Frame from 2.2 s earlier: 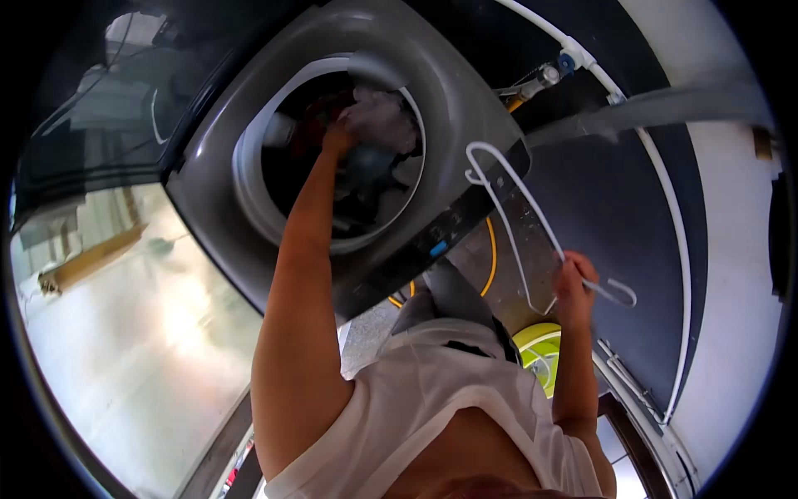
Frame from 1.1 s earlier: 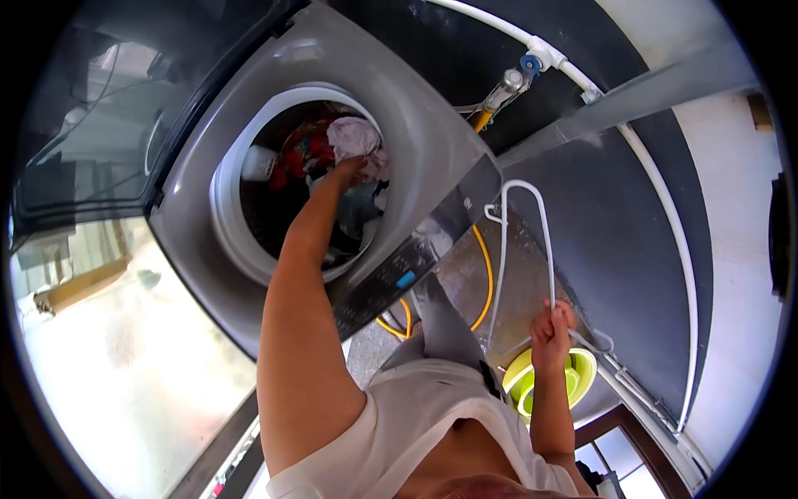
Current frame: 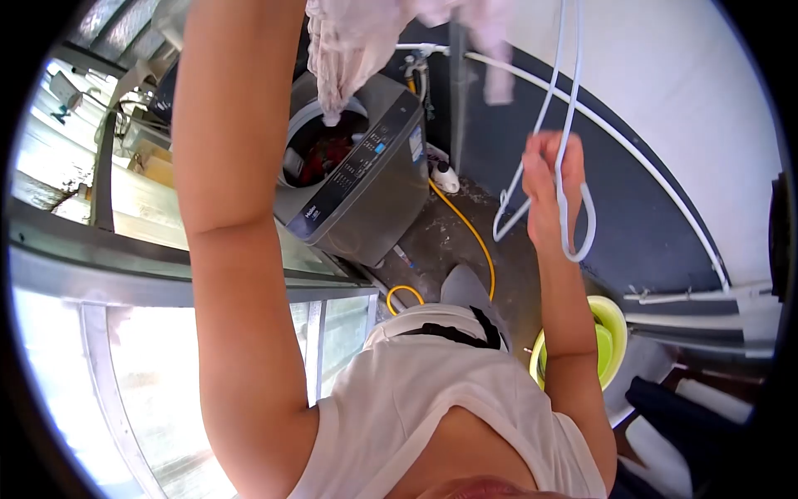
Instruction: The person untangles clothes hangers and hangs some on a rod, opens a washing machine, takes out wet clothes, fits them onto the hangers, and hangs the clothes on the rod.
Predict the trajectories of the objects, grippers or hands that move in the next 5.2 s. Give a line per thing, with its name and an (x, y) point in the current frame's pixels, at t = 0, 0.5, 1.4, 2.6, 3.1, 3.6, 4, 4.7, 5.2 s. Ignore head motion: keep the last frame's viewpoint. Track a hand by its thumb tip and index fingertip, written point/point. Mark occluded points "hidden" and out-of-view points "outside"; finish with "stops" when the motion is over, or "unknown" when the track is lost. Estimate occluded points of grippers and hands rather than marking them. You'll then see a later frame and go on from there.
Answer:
white plastic hanger: hidden hidden (684, 479) outside (619, 497) outside (603, 488) (670, 483) hidden
pale pink garment: hidden hidden (618, 487) (591, 458) (617, 387) (593, 377) (572, 390) (609, 491) (613, 498)

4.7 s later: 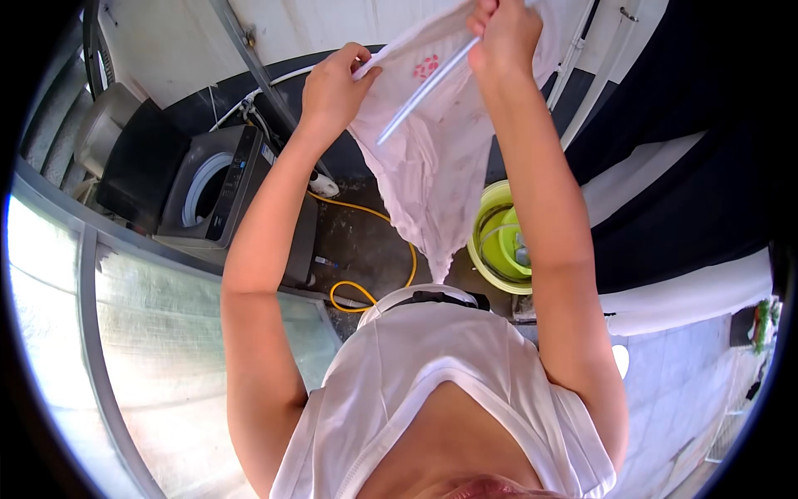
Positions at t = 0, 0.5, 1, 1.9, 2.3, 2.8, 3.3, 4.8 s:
white plastic hanger: (449, 69) (453, 50) (458, 60) (416, 17) (449, 41) outside outside hidden
pale pink garment: (434, 143) (442, 138) (426, 151) (421, 169) (486, 151) (519, 93) (558, 120) (760, 333)
left hand: (378, 71)/(366, 63) (353, 125)/(355, 117) (368, 62)/(382, 67) (383, 32)/(394, 45) (363, 12)/outside outside outside unknown
right hand: outside outside outside (396, 27)/(392, 40) outside/(438, 14) outside (664, 7)/(673, 10) unknown

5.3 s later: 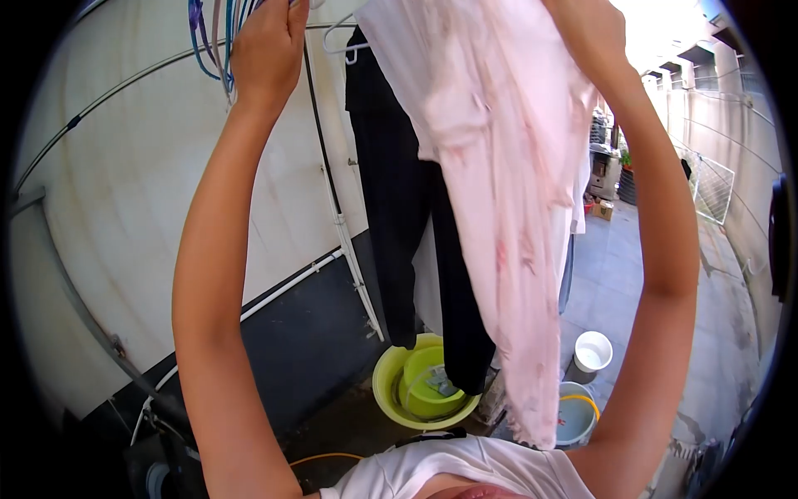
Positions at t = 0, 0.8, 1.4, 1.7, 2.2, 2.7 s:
pale pink garment: (505, 162) (409, 125) (419, 156) stops
purple plastic hanger: hidden (356, 21) (306, 26) (323, 21) (335, 36) (349, 38)
bunch of colored hangers: (218, 35) (229, 46) (229, 46) (229, 46) (229, 46) (248, 49)
left hand: (303, 5)/(291, 10) (319, 38)/(318, 29) (301, 35)/(295, 40) (292, 38)/(292, 36) (296, 55)/(297, 45) (315, 59)/(305, 13)

